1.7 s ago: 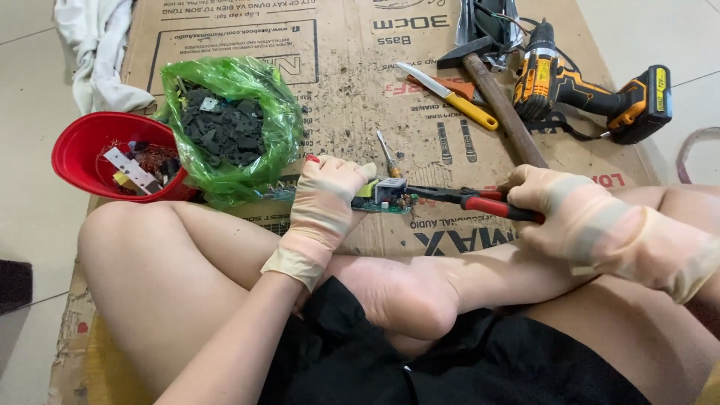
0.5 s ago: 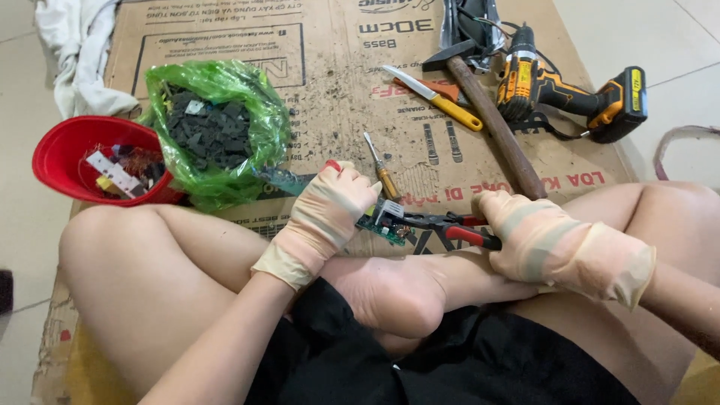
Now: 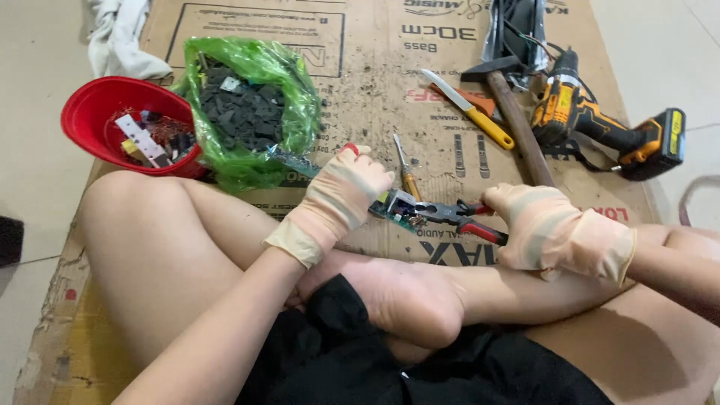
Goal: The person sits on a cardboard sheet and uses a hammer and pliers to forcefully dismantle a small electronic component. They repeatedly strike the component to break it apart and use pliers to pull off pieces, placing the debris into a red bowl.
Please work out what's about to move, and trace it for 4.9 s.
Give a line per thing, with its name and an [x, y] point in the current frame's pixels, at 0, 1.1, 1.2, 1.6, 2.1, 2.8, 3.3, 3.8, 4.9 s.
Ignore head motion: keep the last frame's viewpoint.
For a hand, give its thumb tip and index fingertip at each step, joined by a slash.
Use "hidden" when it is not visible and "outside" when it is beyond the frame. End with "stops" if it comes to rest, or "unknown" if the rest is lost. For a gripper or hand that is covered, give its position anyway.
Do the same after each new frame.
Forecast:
green circuit board: [351, 192] [357, 147] [361, 154] [361, 177] [364, 211] stops
red and black pliers: [464, 217] [474, 152] [482, 149] [463, 192] [463, 193] [438, 205] [424, 197] [421, 192] [518, 163]
left hand: [361, 191]/[379, 183] [386, 152]/[376, 114] [387, 156]/[383, 126] [407, 194]/[399, 152] [402, 189]/[401, 137] [391, 178]/[400, 164] [375, 176]/[373, 161] [367, 162]/[366, 151] [227, 121]/[215, 125]
right hand: [505, 248]/[488, 211] [475, 235]/[484, 211] [475, 251]/[470, 208] [470, 240]/[461, 198] [478, 239]/[456, 213] [484, 231]/[450, 221] [479, 210]/[438, 199] [460, 216]/[452, 201] [523, 196]/[509, 182]

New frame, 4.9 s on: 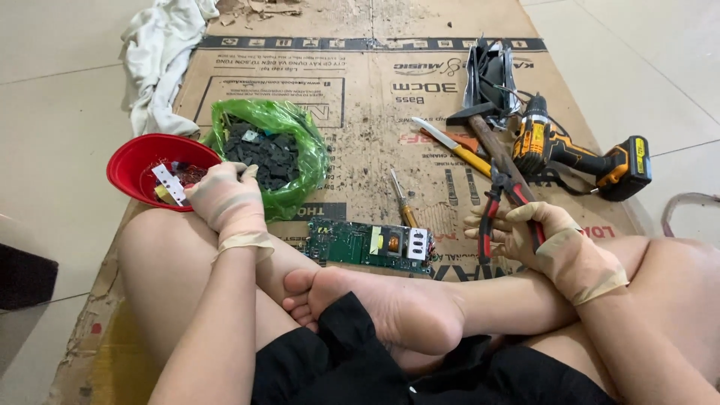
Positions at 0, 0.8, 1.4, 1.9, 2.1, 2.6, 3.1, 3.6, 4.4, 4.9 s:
green circuit board: [369, 245] [369, 245] [369, 245] [370, 252] [372, 253] [368, 260] [371, 234] [358, 234] [341, 239] [352, 250]
red and black pliers: [504, 197] [506, 203] [493, 178] [472, 193] [465, 197] stops
wooden-handled screwdriver: [403, 202] [403, 202] [403, 202] [403, 202] [408, 207] [453, 173] [468, 241] [449, 247] [446, 226] [433, 224]
left hand: [251, 170]/[241, 174] [235, 167]/[210, 157] [331, 199]/[330, 190] [400, 275]/[391, 223] [409, 280]/[400, 236] [407, 270]/[401, 244] [409, 224]/[413, 226] [396, 224]/[383, 233] [373, 260]/[380, 238] [385, 264]/[389, 252]
right hand: [516, 228]/[501, 216] [508, 250]/[502, 227] [492, 205]/[502, 193] [447, 195]/[449, 193] [412, 214]/[419, 217] [441, 182]/[438, 186] [465, 244]/[463, 250] [447, 251]/[445, 250] [449, 242]/[446, 238] [431, 238]/[441, 243]

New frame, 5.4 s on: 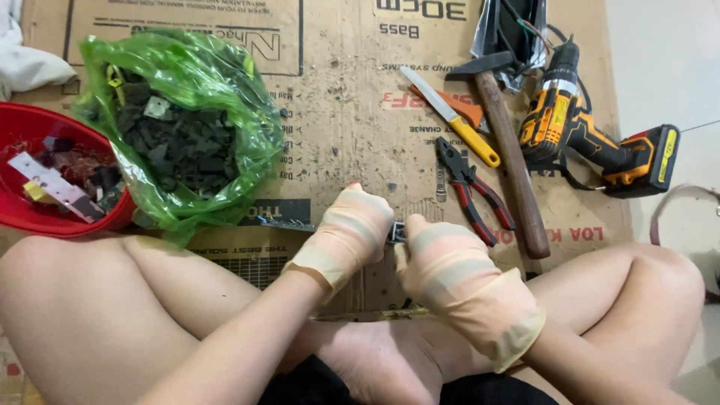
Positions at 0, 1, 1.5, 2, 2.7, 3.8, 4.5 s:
green circuit board: [335, 228] [311, 240] [320, 248] [315, 241] [326, 229] [347, 228] [332, 216]
wooden-handled screwdriver: [407, 236] hidden hidden hidden [447, 256] [425, 226] [396, 172]
left hand: [370, 245]/[370, 225] [349, 246]/[358, 228] [347, 246]/[351, 229] [344, 252]/[351, 229] [368, 244]/[367, 221] [392, 241]/[380, 220] [394, 199]/[393, 144]
right hand: [401, 265]/[416, 243] [374, 233]/[363, 248] [396, 232]/[388, 279] [476, 233]/[457, 272] [476, 206]/[454, 260] [494, 195]/[469, 195] [516, 180]/[505, 171]

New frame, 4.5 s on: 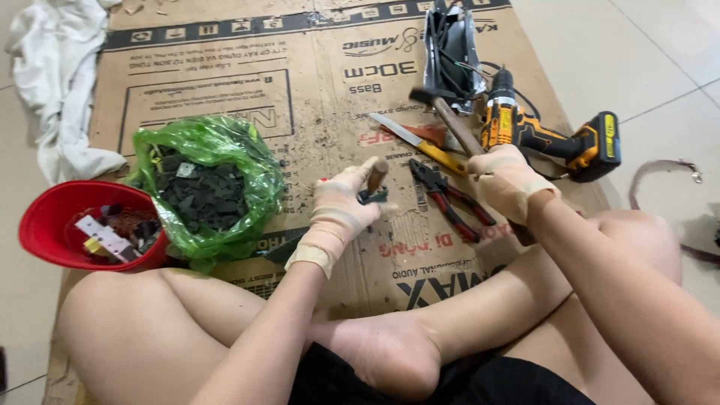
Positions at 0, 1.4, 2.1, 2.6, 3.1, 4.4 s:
green circuit board: [328, 225] [317, 227] [314, 231] [313, 228] [314, 227] [288, 250]
wooden-handled screwdriver: [376, 180] [371, 174] [363, 186] [360, 180] [359, 183] [340, 201]
wooden-handled hammer: [478, 161] [497, 152] [457, 234] [491, 172] [498, 169] [459, 167]
left hand: [379, 206]/[374, 163] [371, 187]/[374, 167] [368, 193]/[372, 177] [366, 191]/[364, 182] [361, 197]/[362, 183] [336, 233]/[327, 226]
right hand: [484, 182]/[475, 177] [474, 189]/[488, 198] [456, 229]/[466, 226] [469, 186]/[475, 188] [459, 159]/[473, 149] [330, 170]/[336, 195]

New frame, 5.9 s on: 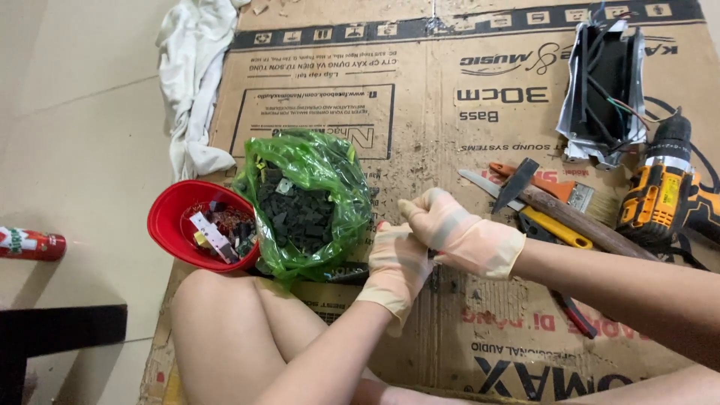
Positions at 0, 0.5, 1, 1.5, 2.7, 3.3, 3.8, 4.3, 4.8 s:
green circuit board: [377, 264] [399, 257] [395, 264] [392, 266] [397, 266] [397, 263] [399, 257] [390, 261] [399, 264]
wooden-handled screwdriver: hidden [446, 224] hidden hidden [464, 262] [451, 258] [435, 241] [443, 239] [474, 257]
wooden-handled hammer: [591, 231] [591, 231] [591, 231] [591, 231] [591, 231] [629, 217] [637, 213] [637, 225] [637, 225]
left hand: [423, 253]/[412, 247] [440, 255]/[419, 246] [435, 261]/[411, 238] [439, 259]/[414, 235] [436, 269]/[424, 248] [431, 265]/[419, 250] [423, 260]/[414, 248] [425, 265]/[412, 252] [434, 268]/[420, 252]
right hand: [403, 200]/[413, 230] [422, 203]/[452, 230] [413, 223]/[441, 236] [420, 214]/[443, 253] [626, 266]/[611, 262] [635, 219]/[631, 216] [644, 205]/[641, 199] [535, 234]/[538, 214] [457, 256]/[467, 259]

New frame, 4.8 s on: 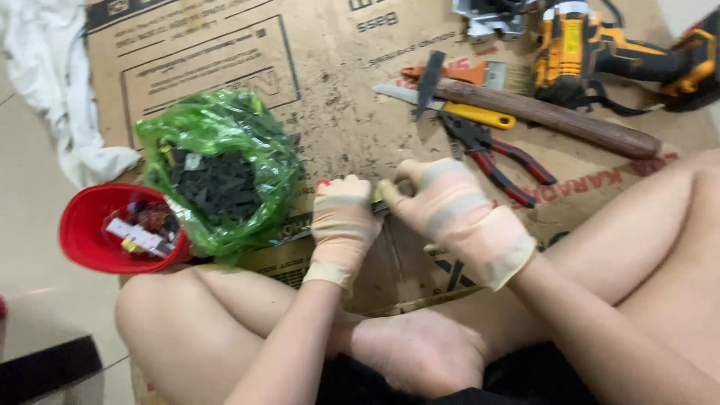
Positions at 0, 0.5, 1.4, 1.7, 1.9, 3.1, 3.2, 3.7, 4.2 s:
green circuit board: [343, 216] [349, 213] [347, 216] [352, 215] [353, 221] [355, 204] [350, 202] [350, 204] [345, 184]
wooden-handled screwdriver: [403, 189] [420, 168] [435, 191] [435, 188] [429, 200] [408, 159] [392, 147] [393, 134] [387, 108]
wooden-handled hammer: [540, 116] [540, 116] [540, 116] [540, 116] [540, 116] [556, 107] [566, 108] [525, 108] [536, 140]
left hand: [378, 211]/[362, 199] [378, 207]/[366, 198] [384, 213]/[368, 199] [386, 211]/[372, 198] [387, 210]/[375, 199] [386, 197]/[371, 186] [386, 191]/[364, 179] [402, 149]/[399, 116] [398, 116]/[395, 88]
right hand: [385, 192]/[398, 193] [420, 151]/[419, 162] [428, 178]/[425, 179] [428, 182]/[426, 180] [417, 197]/[419, 194] [549, 132]/[566, 103] [556, 121]/[586, 94] [509, 114]/[529, 102] [444, 68]/[462, 94]

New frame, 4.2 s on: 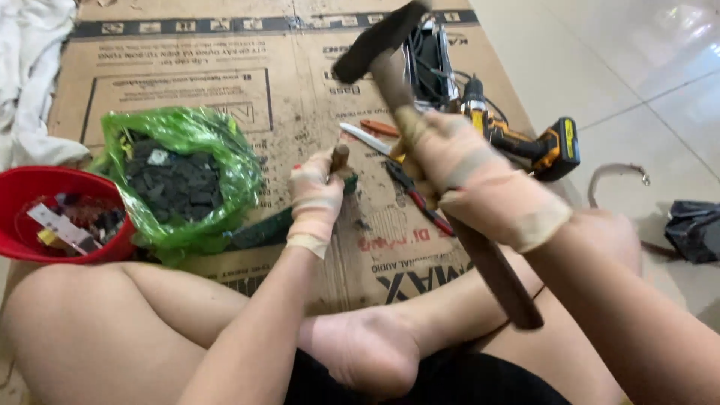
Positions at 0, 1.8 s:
wooden-handled hammer: [444, 180] [440, 220]
right hand: [396, 123]/[402, 146] [391, 155]/[386, 172]

